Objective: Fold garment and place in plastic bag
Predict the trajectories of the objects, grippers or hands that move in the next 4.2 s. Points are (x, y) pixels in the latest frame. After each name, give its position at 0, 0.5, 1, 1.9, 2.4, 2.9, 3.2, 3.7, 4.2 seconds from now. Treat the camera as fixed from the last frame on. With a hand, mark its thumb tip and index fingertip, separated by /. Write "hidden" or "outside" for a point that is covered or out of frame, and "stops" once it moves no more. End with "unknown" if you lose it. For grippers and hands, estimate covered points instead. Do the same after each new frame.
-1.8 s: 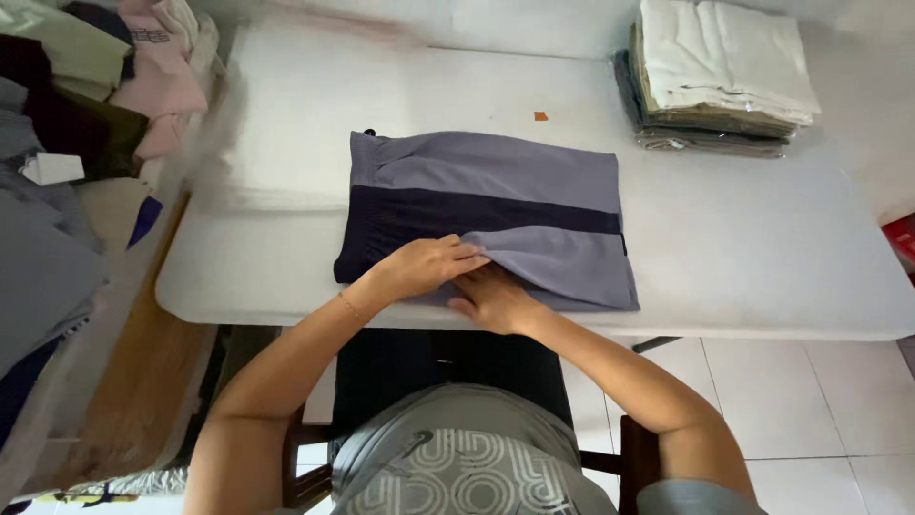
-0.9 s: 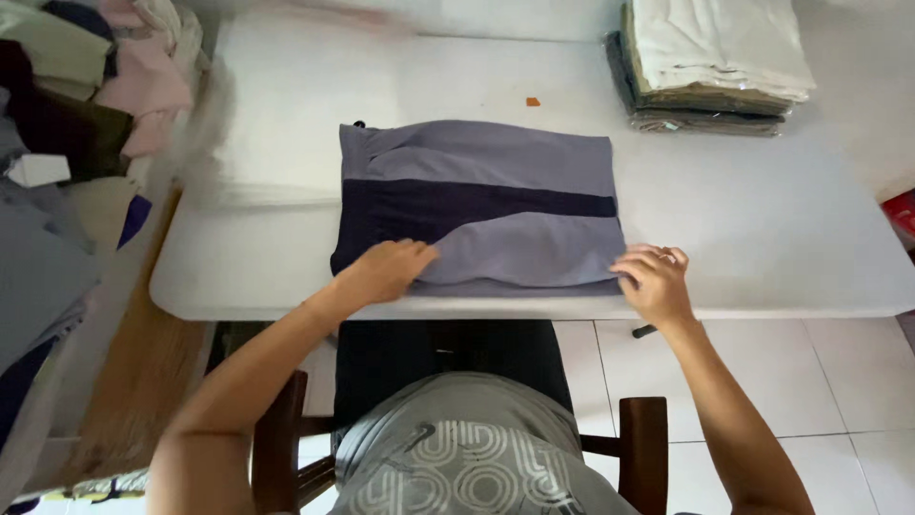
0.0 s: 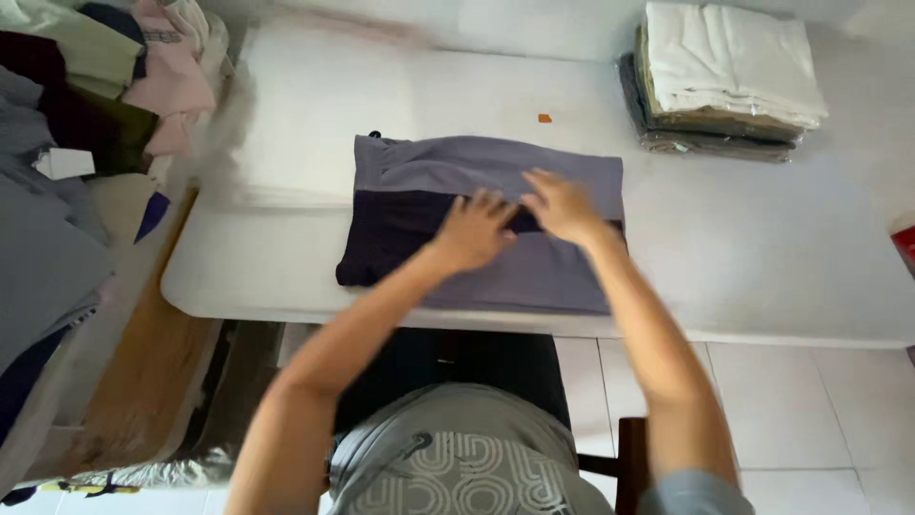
gray-purple and navy shorts: (486, 223) (488, 221) (488, 220) (480, 219) (476, 218) (476, 198) (485, 172) (480, 170) (473, 205)
left hand: (518, 236)/(519, 204) (530, 271)/(522, 230) (548, 305)/(542, 283) (481, 285)/(487, 299) (471, 272)/(456, 288) (343, 212)/(292, 204) (319, 112)/(315, 81) (372, 208)/(377, 202) (391, 249)/(379, 255)
right hand: (525, 196)/(524, 175) (511, 191)/(518, 171) (504, 169)/(505, 137) (476, 160)/(475, 150) (462, 146)/(477, 138) (561, 83)/(571, 67) (620, 84)/(627, 65) (586, 216)/(589, 212) (576, 228)/(581, 231)

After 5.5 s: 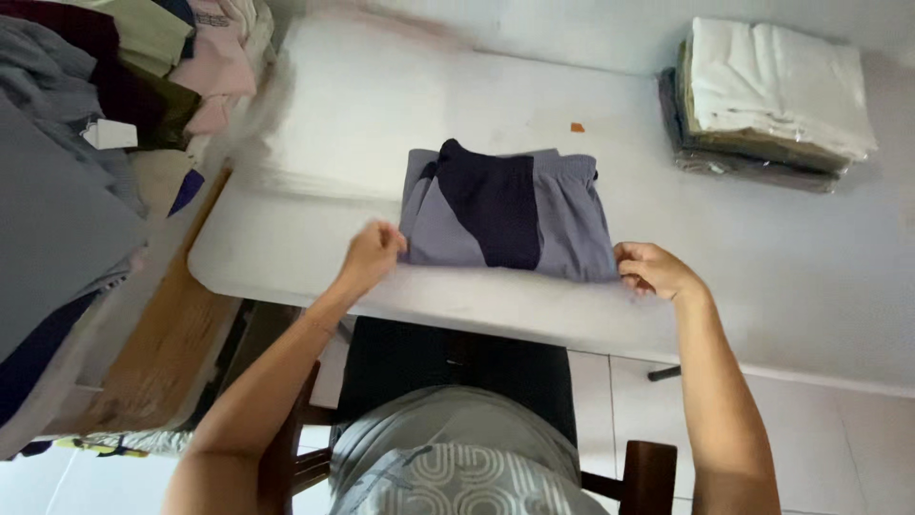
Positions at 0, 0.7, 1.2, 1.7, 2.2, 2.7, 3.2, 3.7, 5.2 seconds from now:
left hand: (394, 233)/(398, 238) (399, 230)/(398, 237) (422, 244)/(401, 232) (411, 246)/(394, 234) (458, 166)/(429, 154) (430, 201)/(406, 193) (414, 257)/(406, 249) (401, 233)/(392, 234) (497, 239)/(484, 213)
right hand: (618, 272)/(610, 265) (615, 275)/(618, 264) (585, 193)/(602, 210) (557, 191)/(575, 194) (566, 180)/(568, 150) (607, 209)/(600, 213) (610, 270)/(607, 267) (624, 262)/(622, 255) (580, 212)/(617, 210)

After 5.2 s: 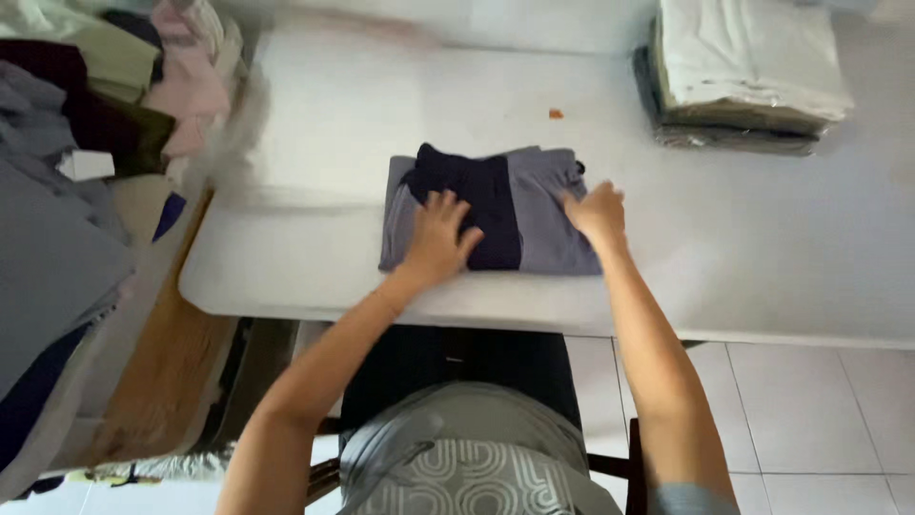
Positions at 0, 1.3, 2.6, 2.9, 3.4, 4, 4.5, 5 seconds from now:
gray-purple and navy shorts: (492, 212) (521, 219) (521, 208) (513, 222) stops
clear plastic bag: hidden hidden hidden hidden (331, 117) (342, 114) (428, 137) (430, 172)
left hand: (480, 230)/(465, 205) (435, 208)/(409, 204) (547, 270)/(539, 226) (558, 289)/(559, 255) (363, 155)/(348, 142) (352, 135)/(352, 135) (404, 165)/(401, 163) (365, 156)/(377, 131)
right hand: (562, 195)/(599, 191) (527, 139)/(539, 127) (529, 133)/(553, 130) (539, 166)/(567, 152) (542, 166)/(569, 149) (537, 163)/(567, 148) (540, 156)/(547, 155) (527, 185)/(529, 184)

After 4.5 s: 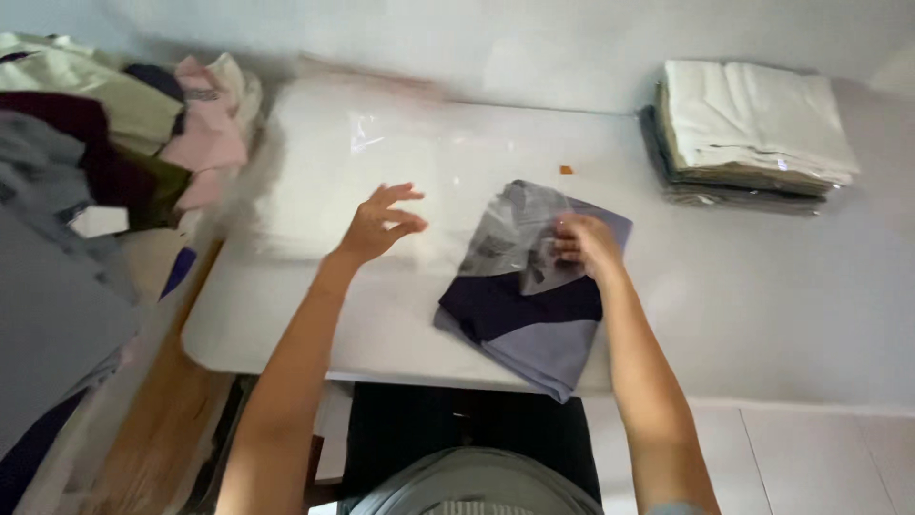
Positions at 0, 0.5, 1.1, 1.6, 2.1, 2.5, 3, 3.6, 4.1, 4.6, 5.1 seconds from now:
clear plastic bag: (450, 200) (448, 231) (432, 224) (470, 171) (418, 251) (408, 303) (419, 265) (382, 217) (369, 200) stops
left hand: (425, 227)/(422, 225) (384, 214)/(397, 190) (502, 274)/(495, 274) (431, 208)/(448, 209) (369, 183)/(349, 171) (320, 164)/(358, 190) (349, 190)/(341, 180) (310, 217)/(286, 204) (464, 329)/(451, 334) (505, 311)/(484, 322) (496, 272)/(465, 296)
right hand: (559, 218)/(564, 216) (544, 244)/(546, 243) (516, 241)/(520, 240) (519, 133)/(490, 120) (408, 296)/(410, 302) (426, 356)/(422, 331) (488, 245)/(505, 221) (453, 215)/(465, 202) (537, 208)/(562, 191) (548, 221)/(548, 174) (512, 274)/(518, 258)

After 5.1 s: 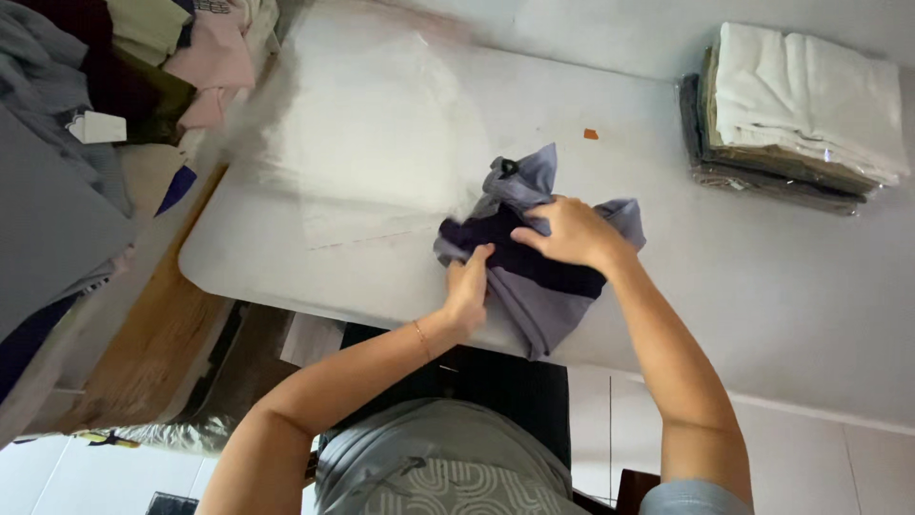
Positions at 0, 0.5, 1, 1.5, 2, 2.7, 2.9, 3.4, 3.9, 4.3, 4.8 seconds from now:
gray-purple and navy shorts: (535, 255) (526, 267) (545, 248) (633, 230) (585, 255) (578, 262) (553, 270) (512, 256) (512, 248) (471, 230) (478, 250)
clear plastic bag: (379, 143) (379, 143) (379, 143) (441, 226) (485, 256) (504, 225) (513, 222) (485, 230) (474, 195) (470, 209) (470, 215)
left hand: (499, 232)/(466, 253) (490, 244)/(464, 249) (471, 250)/(476, 239) (486, 259)/(484, 227) (540, 257)/(509, 211) (509, 191)/(499, 206) (510, 172)/(505, 185) (535, 306)/(537, 277) (471, 259)/(441, 239) (508, 326)/(502, 346) (479, 218)/(469, 193)
right hand: (515, 236)/(524, 221) (474, 318)/(512, 265) (539, 248)/(549, 240) (623, 212)/(661, 186) (588, 241)/(596, 218) (569, 261)/(583, 237) (534, 265)/(552, 247) (506, 244)/(512, 238) (508, 221)/(519, 220) (478, 195)/(478, 205) (451, 216)/(467, 209)

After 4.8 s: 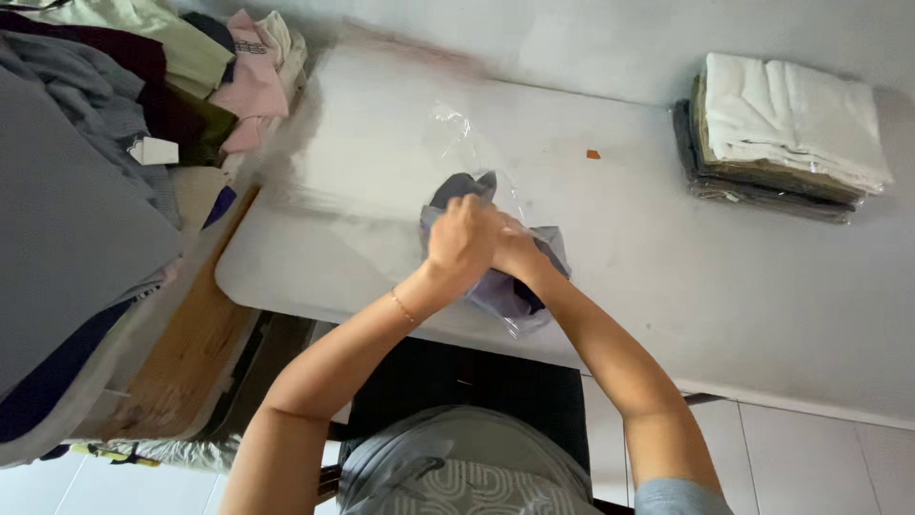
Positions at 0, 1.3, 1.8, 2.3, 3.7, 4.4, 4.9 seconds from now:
gray-purple and navy shorts: (496, 250) (521, 229) (529, 230) (518, 234) (516, 226) (533, 223) (537, 221)
clear plastic bag: (486, 222) (520, 233) (537, 237) (529, 240) (530, 237) (549, 236) (550, 233)
left hand: (491, 229)/(482, 206) (513, 340)/(512, 342) (510, 339)/(513, 337) (534, 342)/(527, 333) (502, 298)/(507, 290) (525, 306)/(549, 275) (524, 302)/(552, 267)
right hand: (464, 229)/(479, 222) (513, 210)/(517, 199) (516, 239)/(529, 229) (455, 262)/(455, 223) (532, 213)/(542, 203) (547, 238)/(554, 211) (581, 248)/(611, 243)

